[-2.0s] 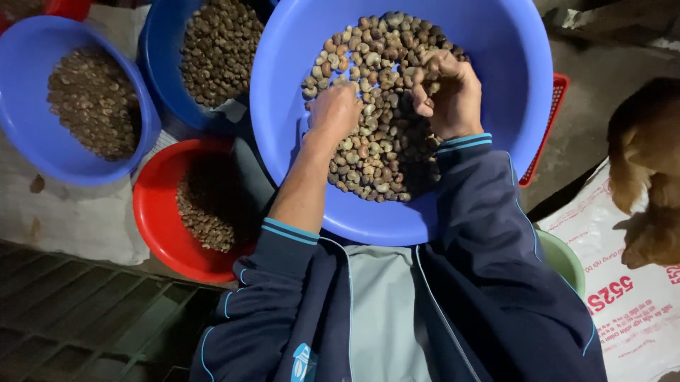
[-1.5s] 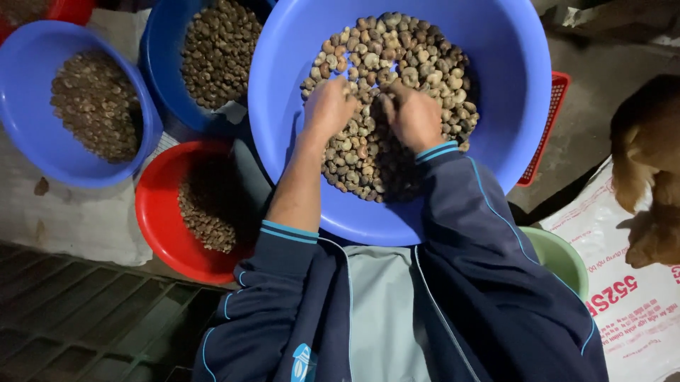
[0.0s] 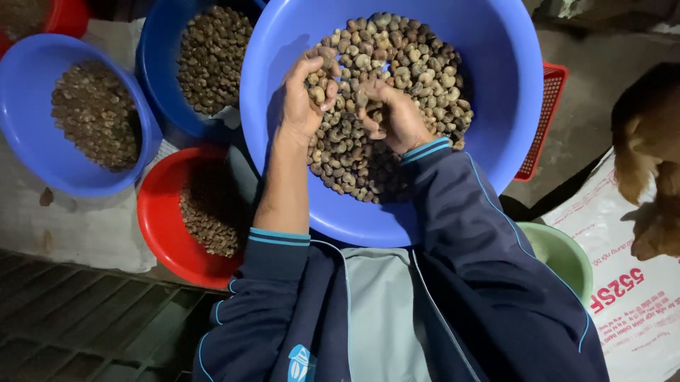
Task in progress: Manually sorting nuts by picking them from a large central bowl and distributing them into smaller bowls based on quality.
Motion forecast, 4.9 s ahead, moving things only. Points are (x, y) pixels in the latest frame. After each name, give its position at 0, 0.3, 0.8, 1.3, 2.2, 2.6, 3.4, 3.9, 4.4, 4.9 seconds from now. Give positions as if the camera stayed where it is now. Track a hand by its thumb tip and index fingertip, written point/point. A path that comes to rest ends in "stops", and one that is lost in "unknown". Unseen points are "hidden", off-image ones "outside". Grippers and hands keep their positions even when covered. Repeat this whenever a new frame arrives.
handful of cashew nuts: (318, 83) (320, 83) (376, 113) (400, 93) hidden hidden hidden hidden hidden hidden
left hand: (317, 61)/(330, 50) (322, 61)/(332, 52) (379, 87)/(389, 90) (328, 59)/(336, 41) (362, 85)/(367, 83) (349, 87)/(348, 78) (321, 71)/(320, 57) (330, 71)/(323, 43) (332, 71)/(328, 48) (330, 56)/(338, 48)
right hand: (370, 90)/(363, 99) (364, 91)/(353, 104) (381, 74)/(363, 92) (408, 61)/(387, 65) (621, 137)/(581, 148) (606, 108)/(609, 94) (339, 126)/(349, 81) (344, 136)/(355, 97) (347, 137)/(356, 96) (368, 102)/(365, 84)

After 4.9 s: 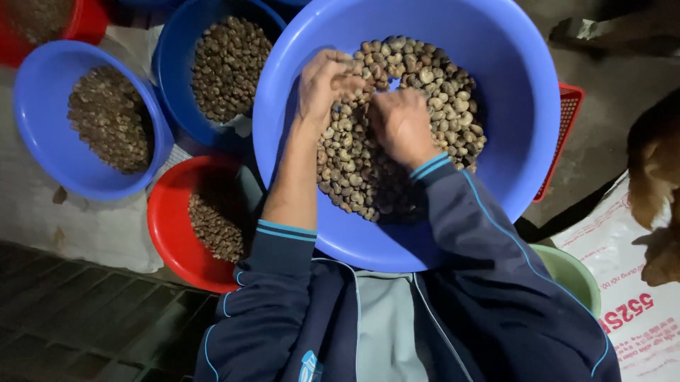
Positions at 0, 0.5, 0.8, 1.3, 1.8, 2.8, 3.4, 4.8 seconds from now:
left hand: (343, 68)/(351, 60) (344, 58)/(349, 64) (360, 85)/(357, 72) (365, 87)/(360, 63) (365, 85)/(360, 69) (359, 62)/(352, 57) (355, 65)/(355, 61) (358, 78)/(368, 61)
right hand: (377, 114)/(375, 96) (389, 69)/(387, 48) (378, 68)/(384, 56) (388, 56)/(401, 43) (448, 52)/(433, 66) (404, 94)/(407, 82) (392, 87)/(397, 69) (426, 84)/(422, 88)

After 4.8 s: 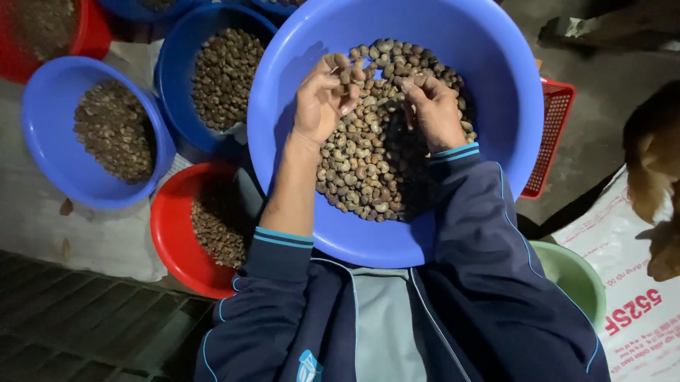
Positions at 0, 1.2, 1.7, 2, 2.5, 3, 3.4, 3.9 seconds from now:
left hand: (339, 81)/(347, 64) (347, 90)/(351, 79) (358, 97)/(361, 83) (369, 87)/(380, 98) (343, 89)/(343, 89) (352, 98)/(350, 86) (353, 94)/(351, 88) (355, 93)/(355, 86)
right hand: (408, 84)/(405, 89) (390, 95)/(399, 73) (401, 88)/(406, 91) (398, 98)/(404, 95) (399, 102)/(402, 92) (377, 88)/(382, 75) (378, 90)/(380, 81) (392, 74)/(390, 73)

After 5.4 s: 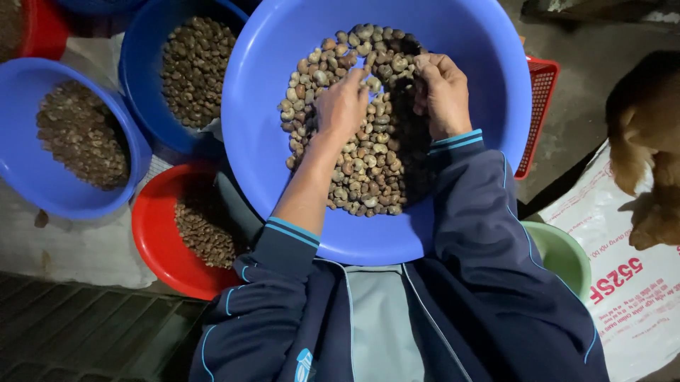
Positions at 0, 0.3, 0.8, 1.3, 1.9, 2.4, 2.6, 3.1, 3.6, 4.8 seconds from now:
left hand: (363, 86)/(364, 72) (347, 63)/(350, 54) (354, 65)/(350, 46) (327, 53)/(333, 45) (347, 47)/(345, 43) (375, 74)/(385, 59) (356, 59)/(362, 45) (370, 89)/(369, 70) (346, 55)/(351, 55) (343, 46)/(338, 30)
right hand: (422, 59)/(418, 66) (428, 58)/(422, 61) (433, 58)/(426, 62) (431, 58)/(426, 63) (421, 63)/(418, 65) (400, 100)/(405, 70) (398, 101)/(405, 72) (380, 117)/(378, 107) (396, 82)/(397, 78) (445, 44)/(415, 61)

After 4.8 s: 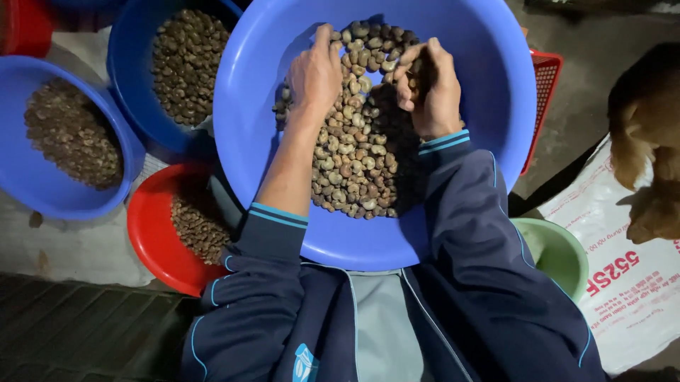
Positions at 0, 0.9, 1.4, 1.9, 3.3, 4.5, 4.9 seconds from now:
left hand: (336, 44)/(330, 27) (343, 45)/(336, 43) (284, 42)/(308, 40) (301, 57)/(312, 50) (321, 85)/(317, 74) (325, 68)/(326, 67) (330, 96)/(332, 79)
right hand: (439, 41)/(409, 59) (421, 54)/(411, 49) (347, 94)/(344, 64) (382, 65)/(391, 62) (427, 51)/(421, 51) (377, 112)/(388, 88) (365, 127)/(372, 119)

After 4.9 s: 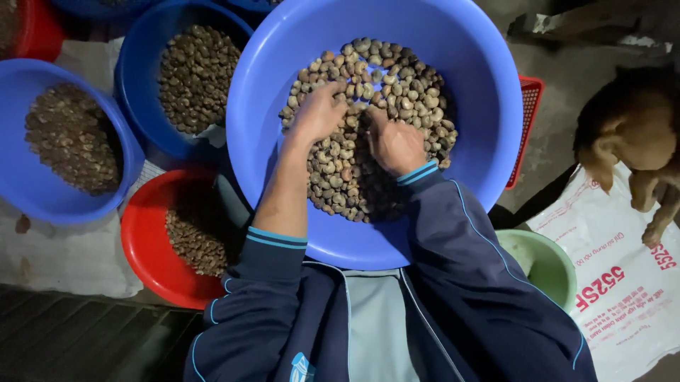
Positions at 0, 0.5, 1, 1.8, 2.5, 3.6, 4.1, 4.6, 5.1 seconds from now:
handful of cashew nuts: hidden hidden hidden hidden hidden hidden (372, 121) (478, 133) (527, 167)
left hand: (338, 104)/(340, 89) (338, 98)/(348, 90) (340, 99)/(345, 92) (353, 100)/(353, 73) (348, 92)/(351, 79) (356, 99)/(359, 90) (373, 88)/(379, 83) (349, 102)/(351, 86) (356, 131)/(356, 118)
right hand: (370, 134)/(377, 128) (377, 127)/(374, 104) (372, 134)/(370, 111) (409, 93)/(429, 66) (383, 101)/(395, 62) (396, 120)/(409, 101) (380, 94)/(358, 98) (497, 102)/(470, 103) (554, 155)/(543, 159)

